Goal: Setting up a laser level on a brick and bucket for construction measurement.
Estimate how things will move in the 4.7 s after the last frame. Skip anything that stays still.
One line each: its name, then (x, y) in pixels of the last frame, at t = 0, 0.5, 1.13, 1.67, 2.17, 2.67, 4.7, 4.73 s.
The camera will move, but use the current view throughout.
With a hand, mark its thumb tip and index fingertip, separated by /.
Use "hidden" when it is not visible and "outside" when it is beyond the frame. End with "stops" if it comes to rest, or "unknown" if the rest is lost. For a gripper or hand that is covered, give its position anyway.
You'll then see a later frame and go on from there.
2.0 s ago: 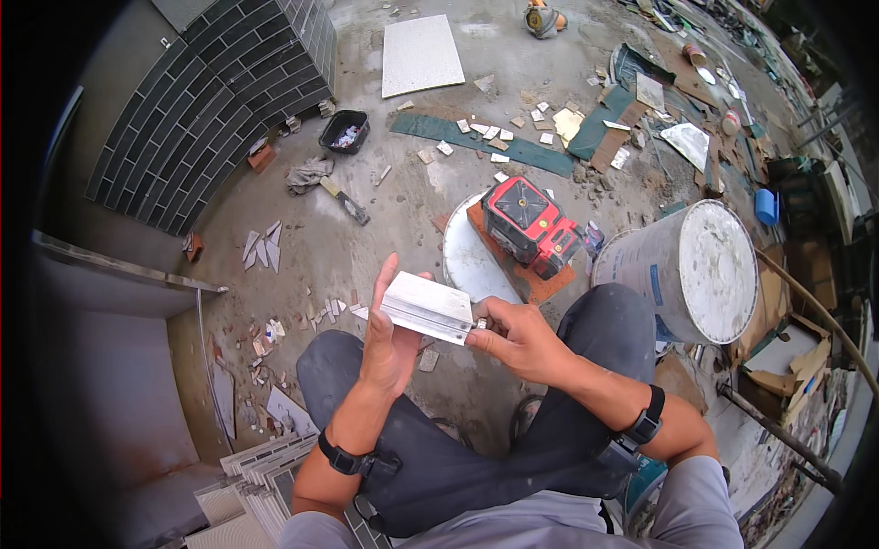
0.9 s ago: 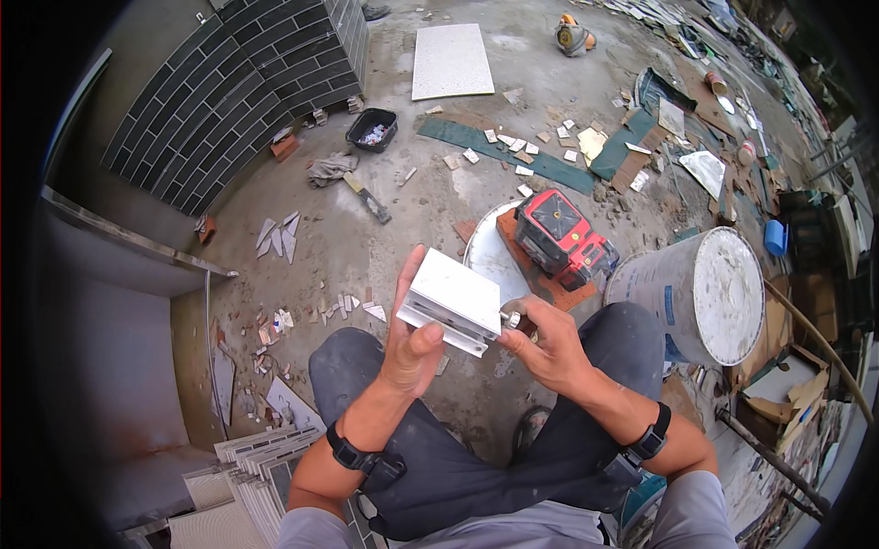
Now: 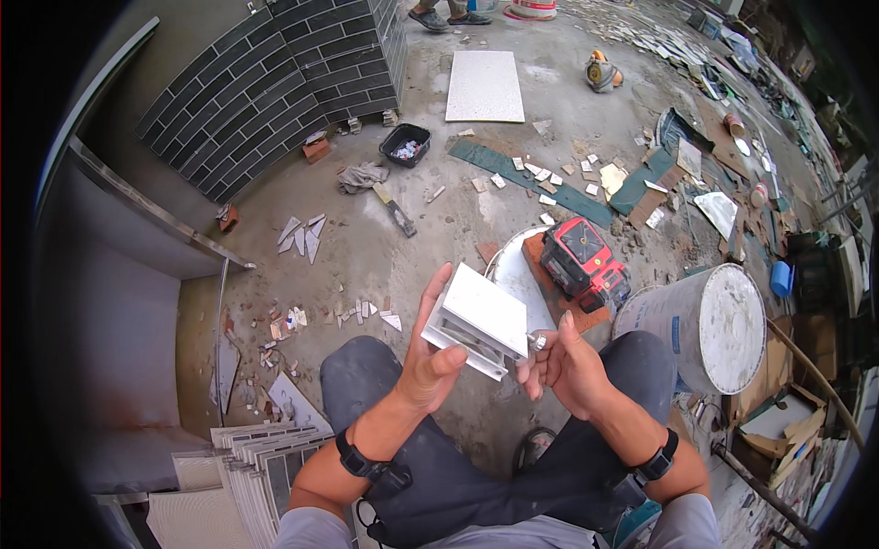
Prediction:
white metal lift platform: (477, 321) (481, 312) (502, 282) (503, 290) (466, 257) (512, 248) (555, 283) (555, 284)
red and black laser level: (584, 264) (584, 264) (584, 264) (584, 264) (584, 264) (610, 245) (589, 258) (589, 259)
left hand: (464, 351)/(454, 271) (470, 345)/(458, 269) (492, 311)/(478, 238) (487, 311)/(478, 247) (433, 261)/(467, 233) (485, 245)/(499, 227) (562, 308)/(550, 264) (562, 307)/(550, 264)
right hand: (561, 324)/(525, 348) (559, 323)/(526, 345) (565, 309)/(550, 311) (574, 304)/(542, 325) (583, 289)/(621, 238) (614, 265)/(639, 219) (595, 322)/(604, 279) (595, 322)/(604, 279)

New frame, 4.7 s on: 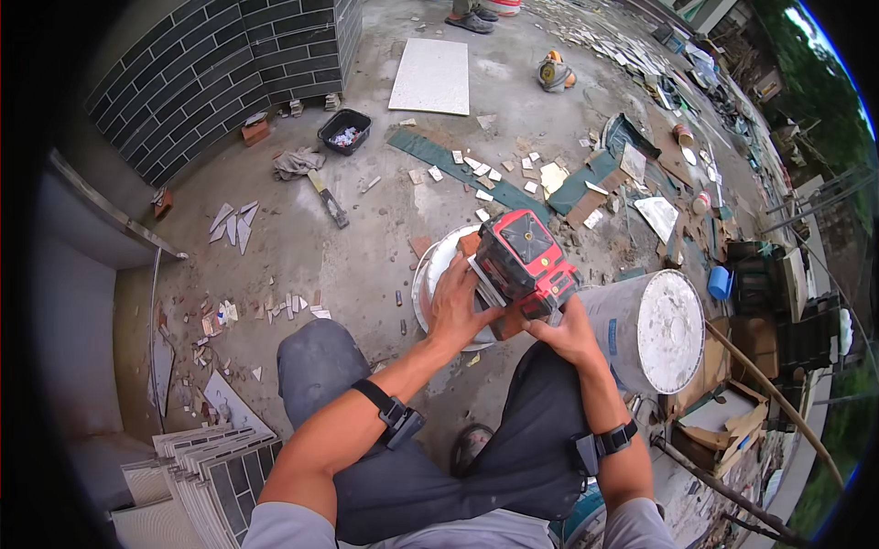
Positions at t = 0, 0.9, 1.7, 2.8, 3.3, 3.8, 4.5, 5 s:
left hand: (497, 309)/(485, 265) (524, 319)/(486, 284) (527, 316)/(489, 284) (482, 297)/(460, 258) (492, 296)/(475, 244) (495, 298)/(474, 241) stops
right hand: (531, 325)/(541, 282) (530, 311)/(576, 258) (535, 309)/(577, 257) (545, 310)/(546, 305) (533, 312)/(539, 310) (536, 312)/(542, 307) (535, 307)/(536, 311) (533, 309)/(533, 311)

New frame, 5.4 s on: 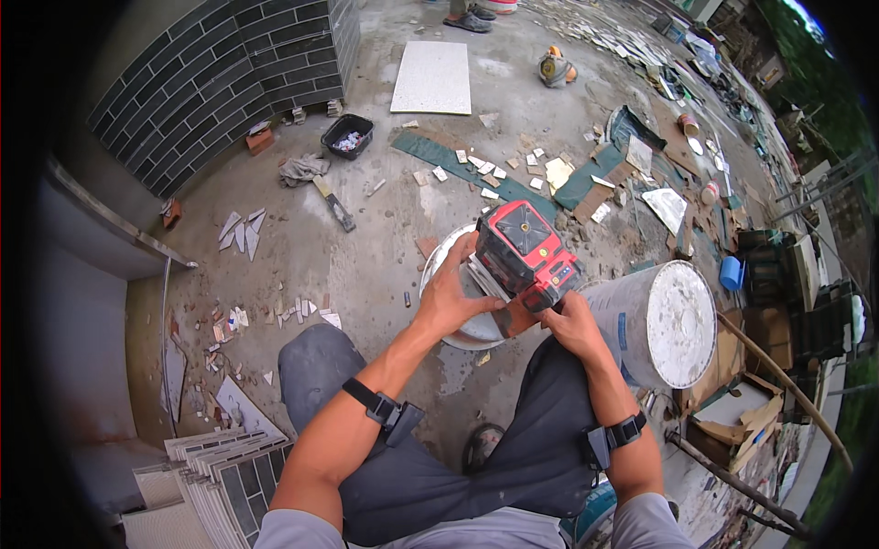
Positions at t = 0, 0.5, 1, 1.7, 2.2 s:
white metal lift platform: (489, 280) (502, 285) stops
red and black laser level: (526, 254) (540, 256) stops
left hand: (498, 307)/(468, 234) (498, 301)/(478, 254) (493, 296)/(482, 252) (423, 327)/(410, 331) outside
right hand: (539, 306)/(541, 303) (553, 297)/(547, 300) (555, 295)/(550, 302) (597, 313)/(593, 319) (607, 514)/(602, 484)

